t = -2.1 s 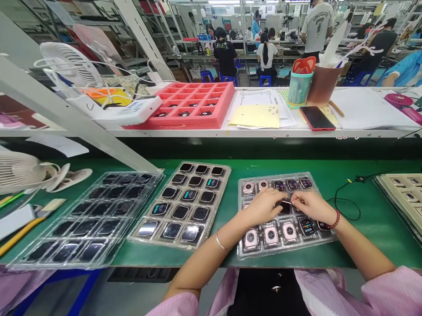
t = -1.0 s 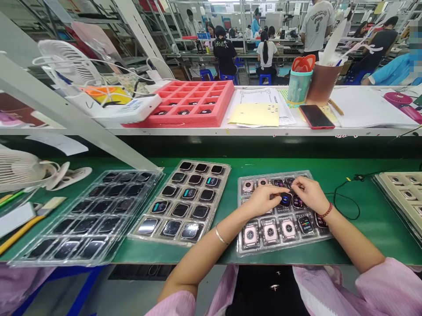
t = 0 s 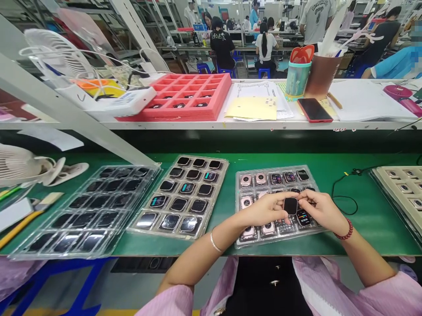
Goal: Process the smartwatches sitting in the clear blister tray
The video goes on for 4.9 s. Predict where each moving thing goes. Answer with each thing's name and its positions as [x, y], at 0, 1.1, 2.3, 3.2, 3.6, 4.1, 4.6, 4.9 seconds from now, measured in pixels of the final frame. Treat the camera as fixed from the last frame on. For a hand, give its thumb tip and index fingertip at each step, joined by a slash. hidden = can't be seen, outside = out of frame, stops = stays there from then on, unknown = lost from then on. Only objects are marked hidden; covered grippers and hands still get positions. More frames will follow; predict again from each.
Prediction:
pink smartwatch: [291, 205] [284, 221] stops
pink smartwatch: [263, 201] [263, 201] [267, 186] [264, 201] stops
pink smartwatch: [268, 227] [268, 227] [268, 227] [268, 227] [265, 223] [265, 208] stops
left hand: [288, 217]/[299, 195] [258, 178]/[263, 161] [267, 190]/[268, 177] [261, 210]/[269, 194] [259, 214]/[267, 195] [262, 218]/[269, 199] [259, 219]/[266, 200] [258, 222]/[266, 201]
right hand: [300, 202]/[298, 205] [271, 169]/[271, 173] [276, 181]/[278, 184] [272, 214]/[276, 220] [272, 220]/[278, 225] [273, 201]/[278, 207] stops

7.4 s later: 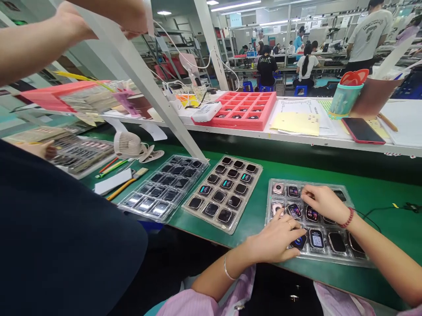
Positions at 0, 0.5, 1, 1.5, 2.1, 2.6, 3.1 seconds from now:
pink smartwatch: [277, 210] [277, 210] [277, 210] [277, 210] [283, 194] [280, 196] [279, 207]
left hand: [300, 254]/[307, 235] [283, 207]/[284, 188] [277, 187]/[279, 175] [275, 186]/[280, 180] [283, 203]/[287, 184] [280, 203]/[283, 189] [279, 208]/[283, 193]
right hand: [302, 195]/[305, 199] [288, 182]/[290, 187] [289, 180]/[292, 186] [289, 209]/[294, 213] [291, 190]/[295, 196] [296, 197]/[299, 202] [289, 236]/[295, 242]

